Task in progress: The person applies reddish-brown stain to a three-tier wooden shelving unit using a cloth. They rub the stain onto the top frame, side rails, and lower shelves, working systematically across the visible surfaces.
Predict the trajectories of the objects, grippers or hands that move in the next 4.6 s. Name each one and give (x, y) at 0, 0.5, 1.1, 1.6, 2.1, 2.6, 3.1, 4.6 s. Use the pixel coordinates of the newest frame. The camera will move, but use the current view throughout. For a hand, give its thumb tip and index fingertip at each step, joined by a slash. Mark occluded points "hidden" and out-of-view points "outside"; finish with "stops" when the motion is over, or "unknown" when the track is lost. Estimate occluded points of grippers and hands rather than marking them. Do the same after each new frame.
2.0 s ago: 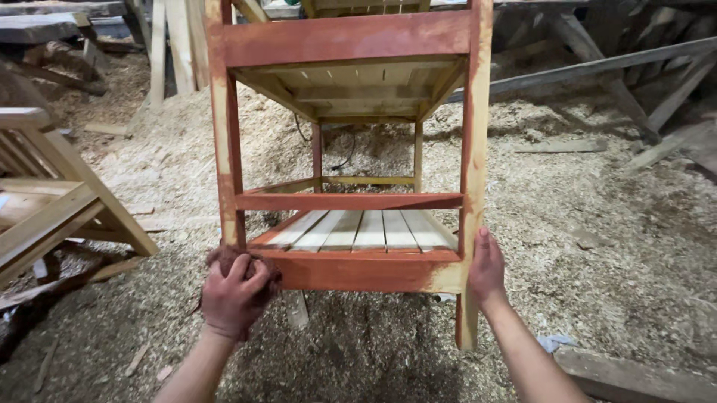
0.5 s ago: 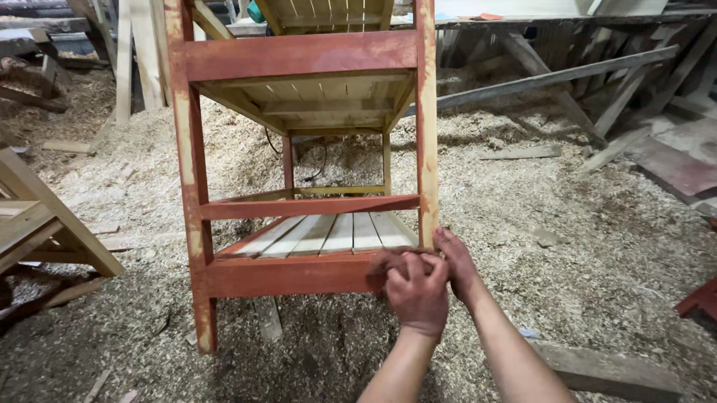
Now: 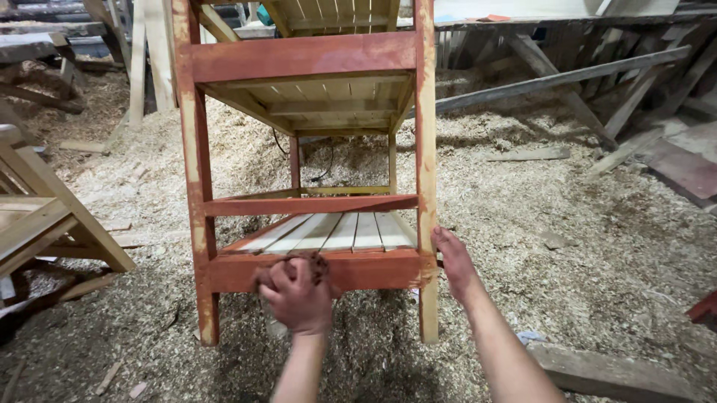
reddish-brown stained cloth: (296, 271) (395, 264) (289, 274) (403, 263) (228, 274) (292, 271) (392, 259) (186, 339)
left hand: (316, 256)/(298, 253) (430, 263)/(430, 255) (299, 249)/(286, 251) (434, 264)/(435, 252) (241, 249)/(222, 248) (302, 250)/(287, 241) (424, 257)/(428, 247) (210, 324)/(191, 298)
right hand: (430, 218)/(416, 221) (433, 218)/(419, 222) (436, 219)/(420, 221) (437, 217)/(426, 223) (434, 217)/(425, 221) (431, 214)/(426, 217) (430, 209)/(421, 214) (438, 172)/(445, 186)

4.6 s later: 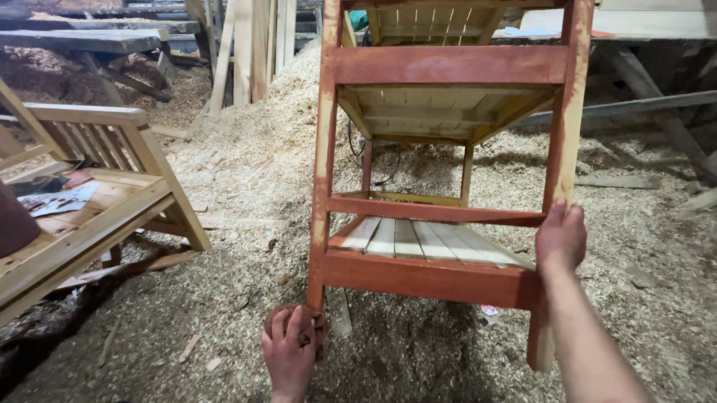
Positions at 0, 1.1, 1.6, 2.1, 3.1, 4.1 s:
reddish-brown stained cloth: (296, 326) (291, 261) (278, 379) (302, 319) (581, 158) (548, 309)
left hand: (316, 314)/(303, 287) (320, 254)/(318, 226) (306, 373)/(303, 340) (318, 311)/(315, 284) (631, 164)/(647, 141) (578, 323)/(573, 296)
right hand: (563, 190)/(562, 205) (569, 187)/(564, 206) (567, 194)/(566, 210) (568, 181)/(555, 199) (619, 231)/(565, 231) (545, 162)/(549, 158)

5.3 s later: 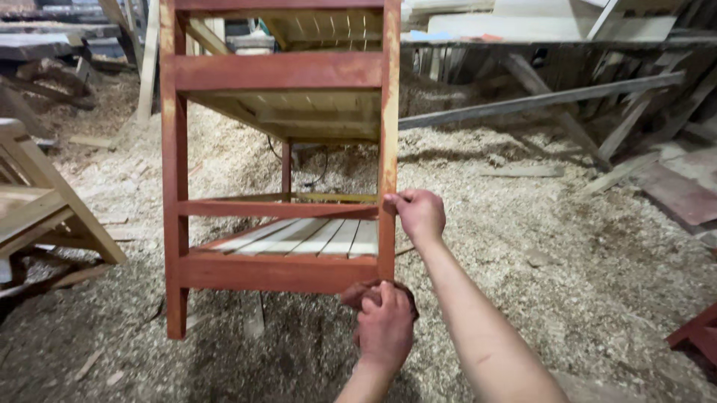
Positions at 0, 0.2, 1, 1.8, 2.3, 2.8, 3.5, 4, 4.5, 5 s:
reddish-brown stained cloth: (372, 297) (371, 340) (374, 308) (369, 323) (375, 332) (385, 285) (393, 164) (393, 113) (381, 120) (355, 105)
left hand: (401, 302)/(394, 282) (402, 354)/(392, 320) (402, 333)/(392, 287) (397, 350)/(395, 309) (403, 354)/(395, 316) (413, 289)/(408, 273) (418, 162)/(416, 153) (419, 107)/(413, 102) (416, 122)/(412, 109) (351, 107)/(346, 87)
right hand: (377, 187)/(389, 189) (381, 187)/(390, 191) (382, 216)/(385, 192) (385, 219)/(389, 193) (385, 219)/(386, 197) (434, 194)/(409, 201) (467, 172)/(442, 168) (471, 123)/(455, 125) (463, 88)/(449, 96) (369, 3)/(372, 11)

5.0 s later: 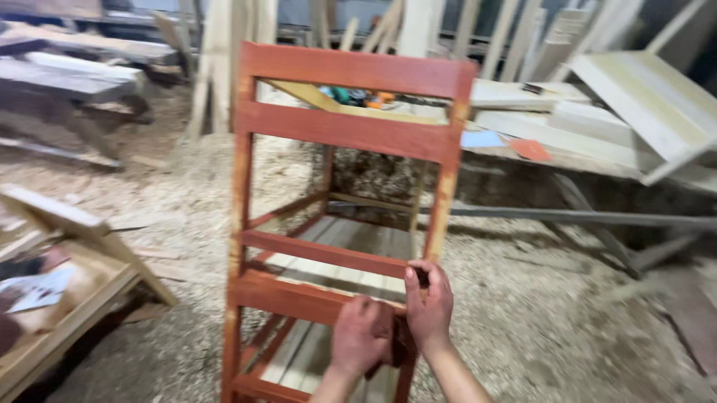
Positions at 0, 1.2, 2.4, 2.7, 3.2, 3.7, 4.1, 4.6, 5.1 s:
reddish-brown stained cloth: (384, 336) (272, 94) (276, 76) (271, 90) (259, 172) (251, 227) (249, 282) (250, 336) outside
left hand: (381, 333)/(380, 312) (278, 81)/(270, 57) (285, 86)/(281, 48) (283, 106)/(272, 69) (272, 191)/(268, 162) (264, 244)/(263, 222) (260, 296)/(262, 274) (258, 353)/(260, 332) outside
right hand: (409, 271)/(412, 267) (320, 177)/(343, 174) (308, 174)/(317, 176) (308, 177)/(316, 177) (306, 199)/(325, 177) (310, 313)/(313, 299) (295, 353)/(302, 335) outside/(282, 385) outside

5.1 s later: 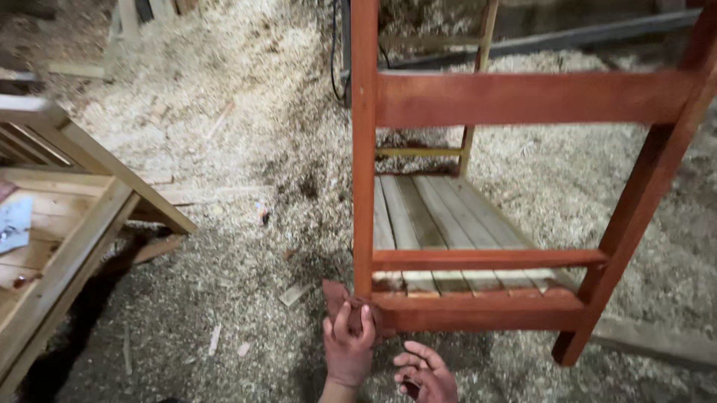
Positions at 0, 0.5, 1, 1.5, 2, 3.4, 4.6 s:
reddish-brown stained cloth: (350, 310) (352, 329) (349, 374) (327, 367) (372, 221) outside (333, 75)
left hand: (369, 324)/(371, 304) (369, 344)/(367, 317) (365, 365)/(365, 354) (353, 329)/(330, 320) (404, 206)/(337, 174) outside (358, 20)/outside
right hand: (404, 356)/(401, 330) (472, 298)/(466, 269) (469, 290)/(466, 260) (456, 275)/(442, 264) (498, 217)/(475, 196) outside outside

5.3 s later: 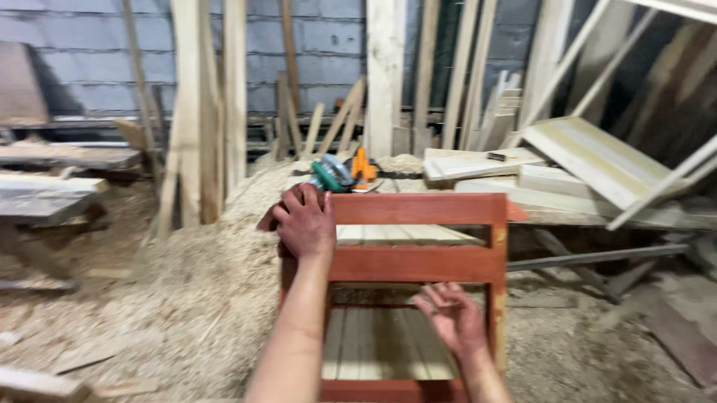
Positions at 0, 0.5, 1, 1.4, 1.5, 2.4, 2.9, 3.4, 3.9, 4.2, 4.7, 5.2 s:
reddish-brown stained cloth: (291, 210) (480, 209) (243, 216) (286, 260) (356, 262) (232, 281) (266, 350) outside outside outside outside outside
left hand: (330, 194)/(304, 186) (516, 209)/(507, 183) (243, 190)/(232, 203) (302, 229)/(278, 231) (368, 246)/(356, 240) (234, 265)/(215, 268) (257, 325)/(244, 320) (350, 370)/(333, 370) outside outside outside outside
right hand: (447, 285)/(449, 281) (468, 290)/(441, 277) (447, 300)/(437, 280) (461, 306)/(447, 286) (475, 303)/(451, 293) (473, 319)/(430, 316) (473, 363)/(433, 357) outside outside outside outside outside

